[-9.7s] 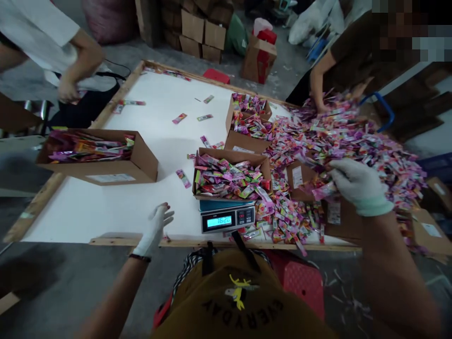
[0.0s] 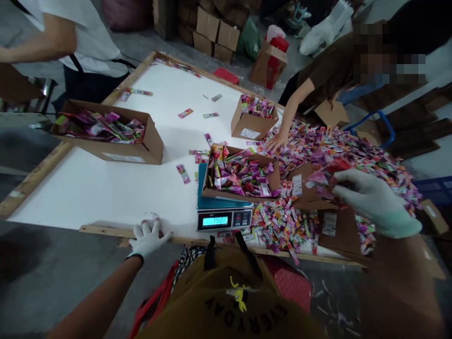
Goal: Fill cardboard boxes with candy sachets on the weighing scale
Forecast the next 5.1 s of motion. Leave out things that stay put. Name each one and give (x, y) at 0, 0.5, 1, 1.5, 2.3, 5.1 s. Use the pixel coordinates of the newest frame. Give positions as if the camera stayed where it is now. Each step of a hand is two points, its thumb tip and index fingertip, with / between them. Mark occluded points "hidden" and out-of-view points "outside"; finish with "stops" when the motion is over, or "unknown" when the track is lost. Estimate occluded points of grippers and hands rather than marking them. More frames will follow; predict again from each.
open cardboard box of sachets: (254, 119) (254, 119) (254, 119) (254, 119) (254, 119) (257, 143)
handful of pink and silver sachets: hidden (235, 174) (268, 175) (300, 133) hidden hidden
left hand: (170, 230)/(157, 220) (170, 231)/(156, 220) (170, 230)/(156, 220) (171, 230)/(157, 218) (172, 232)/(156, 219) (210, 135)/(209, 144)

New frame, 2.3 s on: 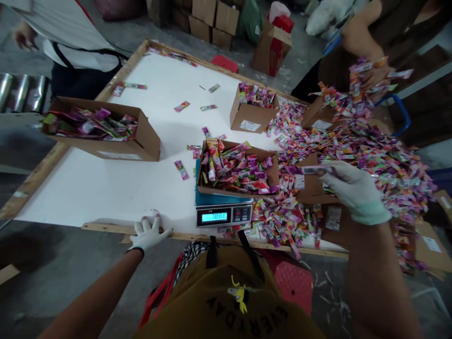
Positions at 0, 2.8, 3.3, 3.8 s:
open cardboard box of sachets: (254, 108) (256, 136) (275, 150) (231, 174)
left hand: (172, 227)/(156, 215) (206, 129)/(205, 137) unknown
right hand: (317, 174)/(313, 172) (256, 142)/(255, 141) (282, 158)/(274, 158) (239, 192)/(235, 193)

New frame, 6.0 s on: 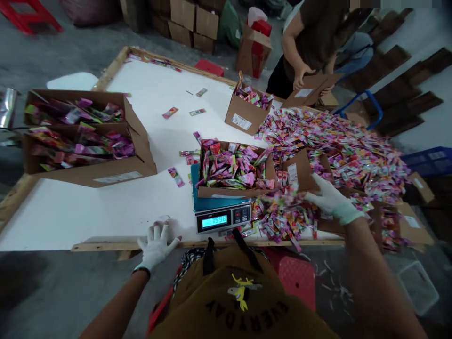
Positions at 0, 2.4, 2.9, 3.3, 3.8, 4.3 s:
handful of pink and green sachets: hidden (287, 175) (321, 185) hidden hidden hidden
left hand: (176, 235)/(166, 223) (163, 187)/(161, 182) unknown

